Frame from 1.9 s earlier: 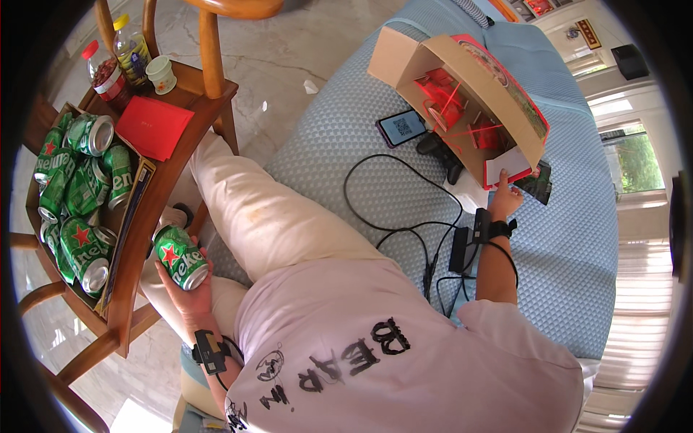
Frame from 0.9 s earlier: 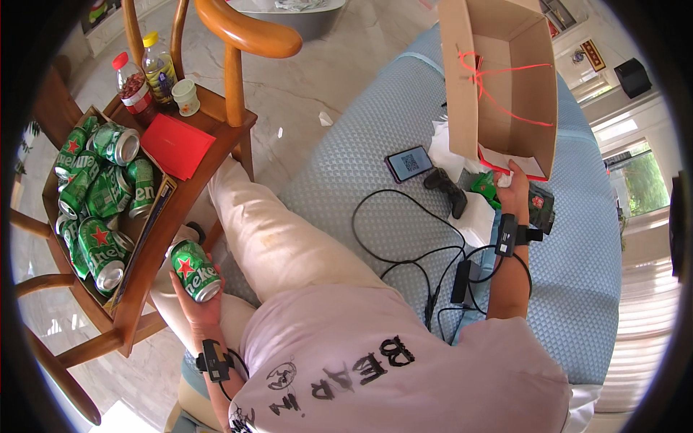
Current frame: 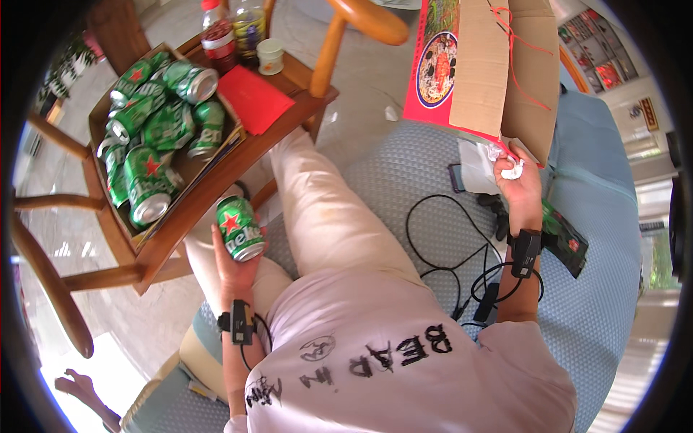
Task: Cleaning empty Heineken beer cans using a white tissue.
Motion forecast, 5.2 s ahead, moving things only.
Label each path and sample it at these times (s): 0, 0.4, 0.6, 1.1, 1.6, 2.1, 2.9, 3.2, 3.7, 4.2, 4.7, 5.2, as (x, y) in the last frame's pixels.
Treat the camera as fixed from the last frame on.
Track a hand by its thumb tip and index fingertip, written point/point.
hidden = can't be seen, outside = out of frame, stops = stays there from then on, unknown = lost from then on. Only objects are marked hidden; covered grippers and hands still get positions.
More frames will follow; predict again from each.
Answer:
red and brown cardboard box: (484, 70) (429, 59) (413, 59) (362, 92) (356, 109) (344, 119) stops
crumpled white tissue: (510, 168) (456, 133) (427, 118) (360, 134) (355, 149) (353, 150) (219, 248) (239, 211) (232, 242) (249, 252) (246, 253) (236, 250)
green Heineken can: (239, 228) (238, 230) (237, 230) (241, 234) (245, 233) (243, 232) (246, 225) (262, 234) (242, 222) (242, 225) (246, 223) (244, 219)
left hand: (213, 222)/(241, 209) (211, 224)/(242, 210) (211, 226)/(241, 213) (213, 228)/(242, 216) (217, 226)/(248, 218) (215, 225)/(243, 214) (240, 228)/(250, 214) (231, 215)/(256, 208) (218, 220)/(245, 209) (214, 221)/(239, 205) (219, 219)/(248, 207) (224, 216)/(255, 212)
right hand: (510, 139)/(503, 140) (453, 105)/(449, 107) (424, 94)/(420, 97) (363, 116)/(362, 120) (345, 135)/(345, 140) (349, 129)/(344, 136) (240, 257)/(224, 253) (248, 211)/(235, 213) (250, 247)/(241, 253) (265, 255)/(257, 258) (265, 257)/(259, 257) (254, 261)/(248, 262)

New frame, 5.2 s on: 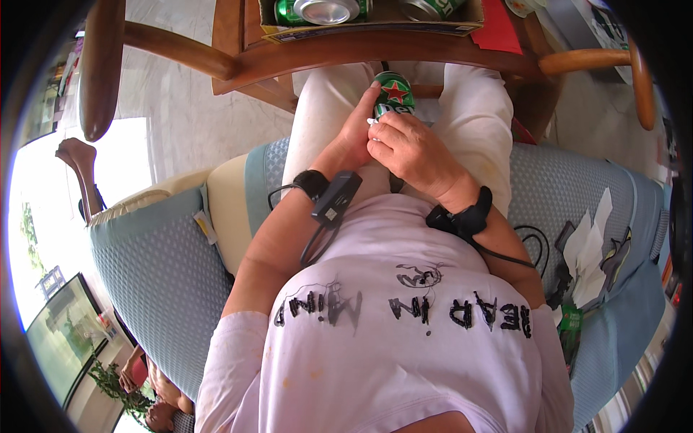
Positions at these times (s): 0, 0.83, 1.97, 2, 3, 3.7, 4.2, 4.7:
crumpled white tissue: (374, 122) (469, 113) (444, 144) (444, 143) (534, 123) (497, 81) (444, 38) (472, 122)
green Heineken can: (393, 100) (410, 126) (407, 133) (406, 133) hidden hidden hidden hidden
green Heineken can: (327, 9) (327, 9) (327, 9) (327, 9) (327, 9) outside outside (423, 130)
left hand: (375, 80)/(409, 103) (391, 89)/(417, 104) (388, 100)/(410, 113) (390, 101)/(411, 115) (388, 92)/(406, 97) (398, 95)/(413, 98) (386, 88)/(408, 96) (415, 137)/(430, 104)
right hand: (382, 148)/(376, 144) (457, 106)/(454, 94) (422, 126)/(426, 93) (423, 128)/(426, 93) (538, 103)/(539, 97) (339, 16)/outside (454, 1)/outside (448, 108)/(439, 95)

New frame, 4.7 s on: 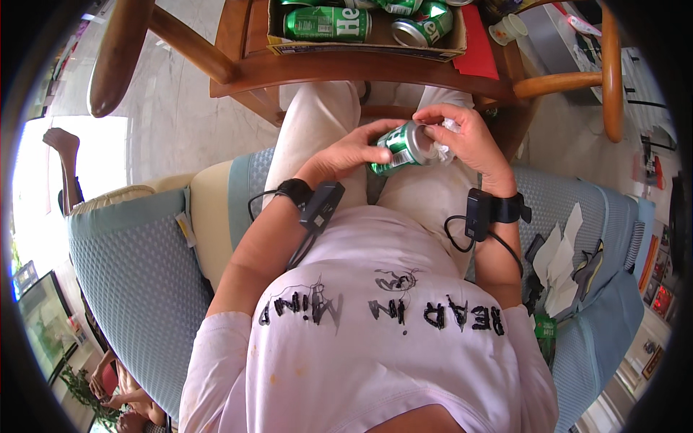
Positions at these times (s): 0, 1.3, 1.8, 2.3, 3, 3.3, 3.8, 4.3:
crumpled white tissue: (446, 141) (439, 133) (416, 135) (419, 133) (424, 149) (424, 120) (432, 126) (388, 150)
green Heineken can: (401, 147) (396, 152) (391, 149) (395, 158) (397, 160) (394, 155) (389, 143) (374, 130)
left hand: (395, 152)/(409, 124) (396, 172)/(407, 141) (395, 167)/(404, 136) (396, 177)/(406, 145) (398, 183)/(406, 149) (399, 173)/(403, 144) (387, 146)/(401, 130) (370, 112)/(389, 117)
right hand: (425, 127)/(418, 116) (440, 144)/(431, 118) (430, 153)/(421, 127) (432, 138)/(424, 121) (432, 150)/(427, 134) (431, 129)/(431, 110) (434, 129)/(434, 112) (395, 156)/(386, 141)

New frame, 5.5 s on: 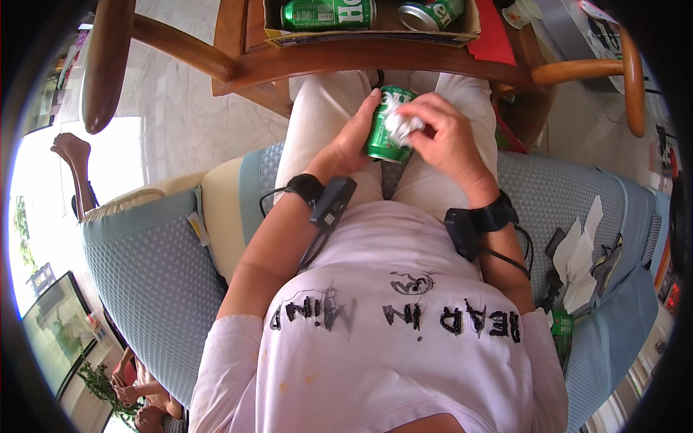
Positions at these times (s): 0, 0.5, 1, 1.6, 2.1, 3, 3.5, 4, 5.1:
crumpled white tissue: (401, 123) (393, 134) (412, 126) (400, 142) (388, 128) (393, 129) (416, 107) (431, 123) (430, 115)
green Heineken can: (391, 124) (390, 126) (390, 118) (396, 125) (393, 132) (397, 126) (400, 136) (393, 119) (374, 114)
left hand: (377, 86)/(405, 104) (383, 89)/(405, 110) (384, 99)/(401, 103) (379, 89)/(408, 101) (386, 93)/(408, 111) (393, 103)/(401, 105) (394, 96)/(412, 109) (382, 90)/(399, 101) (357, 83)/(383, 93)
right hand: (410, 127)/(399, 110) (402, 141)/(389, 125) (418, 128)/(410, 112) (411, 138)/(398, 126) (399, 132)/(387, 118) (405, 130)/(393, 119) (423, 113)/(417, 99) (430, 124)/(424, 111) (437, 121)/(431, 103)

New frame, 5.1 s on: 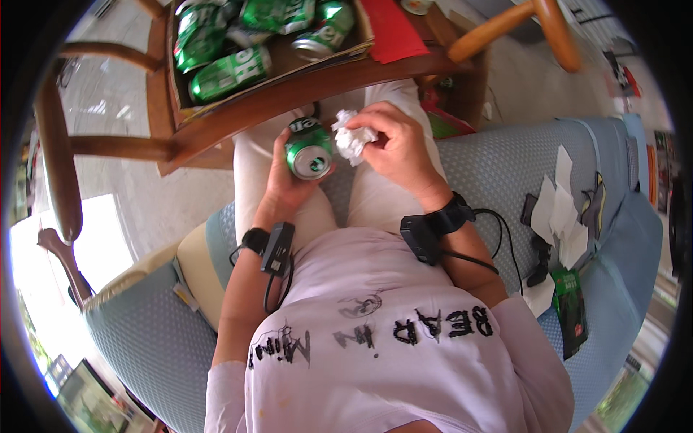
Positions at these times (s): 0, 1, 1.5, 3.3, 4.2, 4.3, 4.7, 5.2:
crumpled white tissue: (352, 137) (369, 144) (374, 173) outside (402, 150) (400, 139) (322, 162) (343, 151)
green Heineken can: hidden outside outside outside (360, 167) (353, 158) (374, 143) (353, 164)
left hand: (284, 126)/(312, 126) (282, 127)/(309, 124) (291, 122)/(307, 112) (306, 133)/(320, 127) (344, 157)/(355, 142) (340, 152)/(347, 136) (334, 146)/(351, 144) (334, 139)/(352, 138)
right hand: (362, 140)/(349, 126) (361, 141)/(357, 132) (350, 131)/(334, 128) outside (400, 175)/(371, 138) (390, 165)/(372, 125) (326, 161)/(320, 149) (351, 160)/(340, 145)

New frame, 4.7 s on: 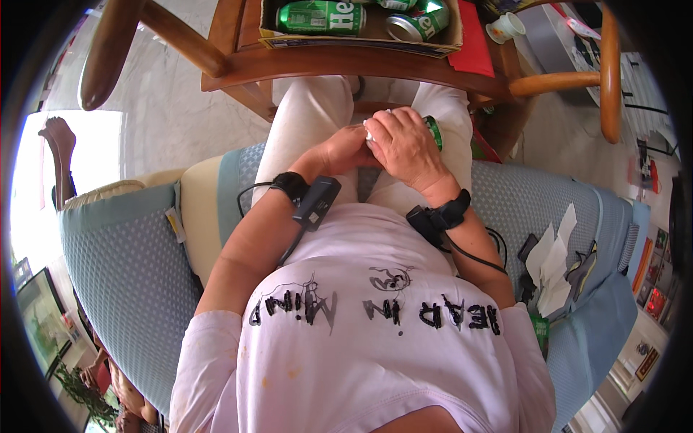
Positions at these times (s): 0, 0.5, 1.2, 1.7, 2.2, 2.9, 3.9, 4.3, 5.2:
crumpled white tissue: (370, 132) (392, 129) (395, 123) (392, 133) (411, 119) (390, 131) (380, 137) (380, 135) (409, 130)
green Heineken can: (420, 134) (393, 146) (398, 129) (401, 126) (391, 124) (382, 115) (374, 122) (368, 121) (381, 123)
left hand: (383, 123)/(396, 128) (385, 117)/(399, 123) (379, 110)/(397, 130) (383, 110)/(399, 130) (374, 105)/(396, 113) (368, 97)/(388, 107) (364, 94)/(390, 106) (357, 88)/(386, 105) (372, 92)/(394, 105)
right hand: (375, 133)/(374, 119) (396, 141)/(393, 123) (409, 141)/(400, 128) (404, 144)/(396, 131) (410, 133)/(407, 119) (397, 142)/(392, 129) (390, 150)/(381, 138) (391, 149)/(380, 139) (412, 134)/(407, 120)

